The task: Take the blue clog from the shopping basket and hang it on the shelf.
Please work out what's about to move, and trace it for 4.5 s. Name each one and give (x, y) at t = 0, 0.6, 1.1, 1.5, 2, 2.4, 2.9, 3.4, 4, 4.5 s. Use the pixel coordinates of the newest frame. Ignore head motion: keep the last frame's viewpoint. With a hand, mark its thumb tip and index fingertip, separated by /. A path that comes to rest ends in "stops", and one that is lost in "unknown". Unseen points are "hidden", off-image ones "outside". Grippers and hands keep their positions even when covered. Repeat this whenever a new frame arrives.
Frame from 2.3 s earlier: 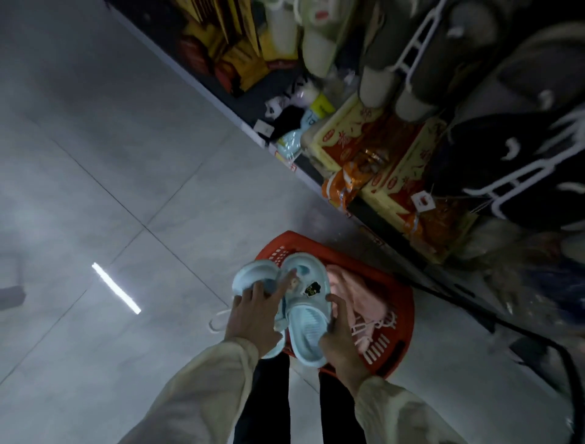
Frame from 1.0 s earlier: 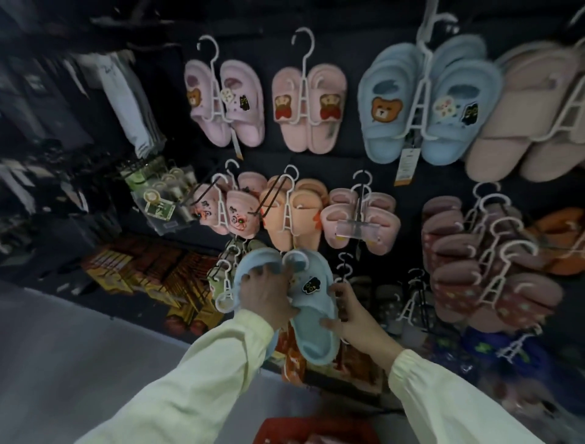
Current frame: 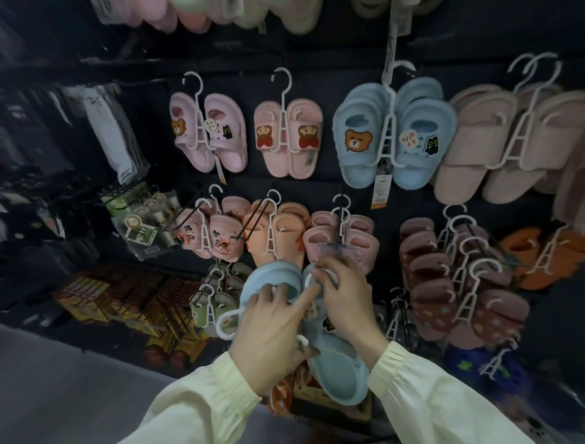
blue clog with bear charm: (271, 298) (305, 344) (301, 349) (300, 350) (269, 333) (268, 332) (273, 323) (283, 321) (295, 326) (304, 329)
blue clog with cat charm: (335, 341) (358, 404) (304, 411) (353, 431) (284, 381) (308, 407) (311, 388) (308, 403) (333, 414) outside
white plastic shoe hanger: (265, 316) (293, 357) (299, 380) (294, 402) (324, 380) (324, 354) (335, 339) (341, 380) (327, 365) (338, 344)
left hand: (324, 342)/(318, 274) (325, 352)/(321, 282) (324, 360)/(325, 304) (321, 336)/(308, 308) (283, 355)/(284, 271) (262, 350)/(280, 271) (277, 347)/(285, 280) (292, 330)/(300, 270) (303, 360)/(311, 286) (295, 399)/(322, 312)
right hand: (316, 267)/(309, 265) (323, 281)/(315, 287) (321, 301)/(316, 313) (309, 325)/(301, 330) (346, 311)/(332, 317) (352, 309)/(336, 319) (356, 288)/(340, 293) (334, 289)/(331, 294) (332, 279)/(326, 283) (347, 256)/(342, 263)

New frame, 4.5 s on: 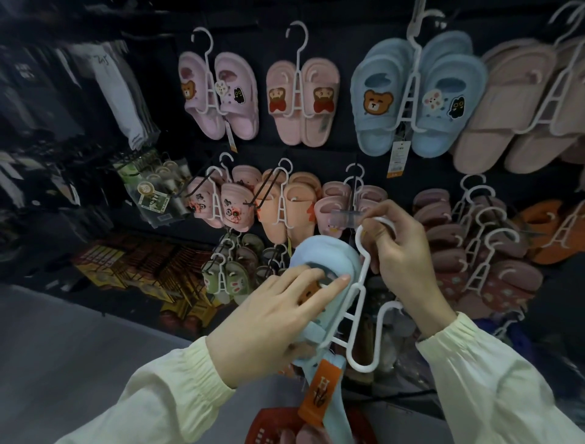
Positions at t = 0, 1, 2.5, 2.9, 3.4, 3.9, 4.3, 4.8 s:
blue clog with bear charm: (320, 288) (299, 269) (303, 282) (306, 296) (293, 286) (316, 260) (349, 225) (382, 124)
blue clog with cat charm: (331, 403) (320, 358) (337, 347) (379, 288) (371, 287) (391, 276) (426, 239) (483, 132)
white plastic shoe hanger: (354, 302) (338, 265) (340, 278) (345, 290) (331, 279) (357, 255) (392, 215) (437, 99)
left hand: (310, 352)/(339, 271) (306, 323)/(320, 241) (317, 336)/(326, 256) (310, 348)/(336, 275) (306, 336)/(321, 261) (332, 306)/(342, 238) (365, 271)/(378, 202) (397, 173)/(412, 95)
right hand: (365, 218)/(360, 224) (340, 341)/(340, 345) (337, 345)/(349, 303) (373, 286)/(378, 249) (355, 306)/(359, 250) (377, 320)/(379, 255) (400, 284)/(420, 214) (435, 180)/(470, 98)

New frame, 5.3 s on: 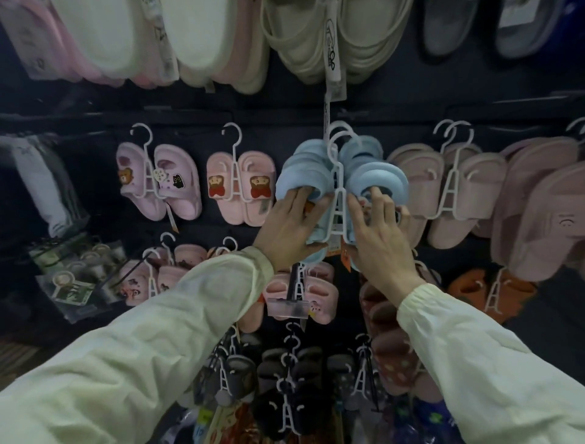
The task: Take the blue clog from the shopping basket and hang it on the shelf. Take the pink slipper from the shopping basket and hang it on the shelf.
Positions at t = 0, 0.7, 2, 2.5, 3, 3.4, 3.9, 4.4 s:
blue clog with cat charm: (376, 209) (372, 197) hidden hidden hidden hidden hidden hidden
left hand: (320, 245)/(323, 193) (326, 238)/(322, 189) outside/(208, 421) outside outside outside outside outside
right hand: (355, 243)/(358, 197) (355, 227)/(356, 188) outside/(234, 427) outside outside outside outside outside

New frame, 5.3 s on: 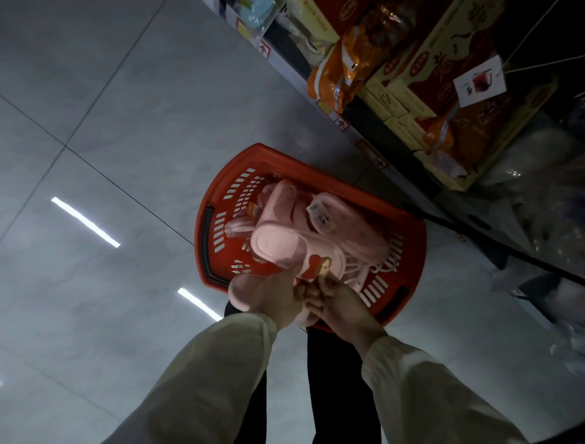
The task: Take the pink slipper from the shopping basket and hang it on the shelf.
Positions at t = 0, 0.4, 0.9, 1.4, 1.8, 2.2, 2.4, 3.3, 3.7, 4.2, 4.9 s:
pink slipper with red-bow girl: (297, 250) (277, 244) (276, 243) (279, 246) (283, 247) (285, 248) (281, 248) (274, 261) (208, 252) (224, 251) (250, 250)
pink slipper with red-bow girl: (265, 298) (242, 290) (234, 287) (239, 290) (243, 289) (245, 295) (239, 300) (221, 335) (166, 333) (180, 330) (197, 352)
white plastic shoe hanger: hidden (340, 269) (338, 270) (340, 271) (340, 269) (357, 285) (378, 293) (355, 301) (342, 306) (358, 327) (420, 313)
left hand: (300, 283)/(306, 255) (292, 265)/(285, 246) (290, 267)/(286, 245) (294, 268)/(290, 248) (299, 271)/(294, 253) (303, 277)/(295, 261) (301, 280)/(293, 261) (303, 317)/(291, 285) (244, 289)/(222, 277) (261, 290)/(239, 284) (288, 348)/(261, 300)
right hand: (317, 278)/(308, 278) (348, 288)/(345, 280) (338, 303)/(344, 282) (342, 297)/(349, 285) (327, 280)/(324, 288) (354, 300)/(346, 293) (364, 316)/(367, 311) unknown

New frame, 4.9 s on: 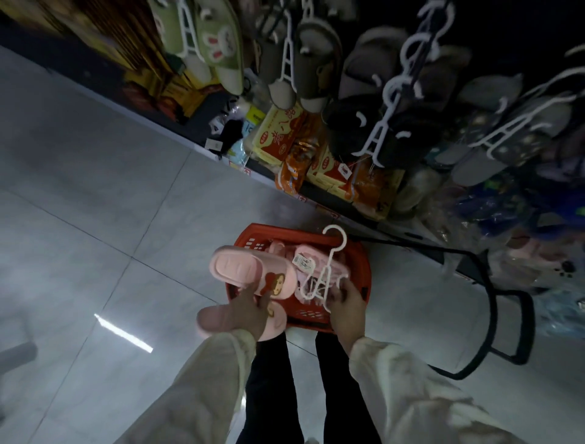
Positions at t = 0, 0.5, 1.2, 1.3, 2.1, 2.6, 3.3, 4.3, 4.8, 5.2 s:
pink slipper with red-bow girl: (254, 272) (242, 201) hidden hidden hidden hidden hidden hidden hidden hidden
pink slipper with red-bow girl: (238, 322) (250, 293) (406, 271) hidden hidden hidden hidden hidden hidden hidden
white plastic shoe hanger: (324, 273) (309, 209) hidden hidden hidden hidden hidden hidden hidden hidden
left hand: (268, 290)/(259, 281) (249, 233)/(238, 217) unknown
right hand: (334, 295)/(329, 290) (335, 224)/(324, 207) unknown

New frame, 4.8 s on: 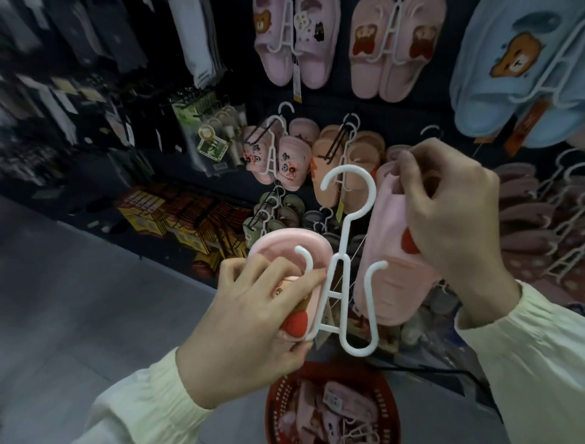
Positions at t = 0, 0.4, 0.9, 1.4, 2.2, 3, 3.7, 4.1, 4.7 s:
pink slipper with red-bow girl: (291, 288) (299, 278) (319, 250) (299, 171) (320, 76) (351, 52) (356, 47) (356, 42) (358, 47)
pink slipper with red-bow girl: (400, 247) (397, 236) (404, 244) (372, 163) (396, 84) (414, 62) (420, 52) (419, 48) (415, 51)
white plastic shoe hanger: (338, 270) (350, 256) (368, 221) (339, 130) (365, 37) (390, 26) (393, 21) stops
left hand: (309, 340)/(320, 271) (328, 328)/(331, 261) (345, 293)/(351, 231) (315, 204)/(323, 144) (330, 99)/(346, 37) (359, 82)/(372, 31) (366, 71)/(376, 30) (364, 74)/(373, 26) (360, 132)/(364, 80)
right hand: (403, 151)/(394, 167) (408, 130)/(399, 145) (394, 175)/(390, 185) (366, 143)/(366, 141) (360, 116)/(387, 36) (389, 90)/(401, 35) (399, 75)/(404, 31) (388, 84)/(402, 30) (363, 135)/(378, 78)

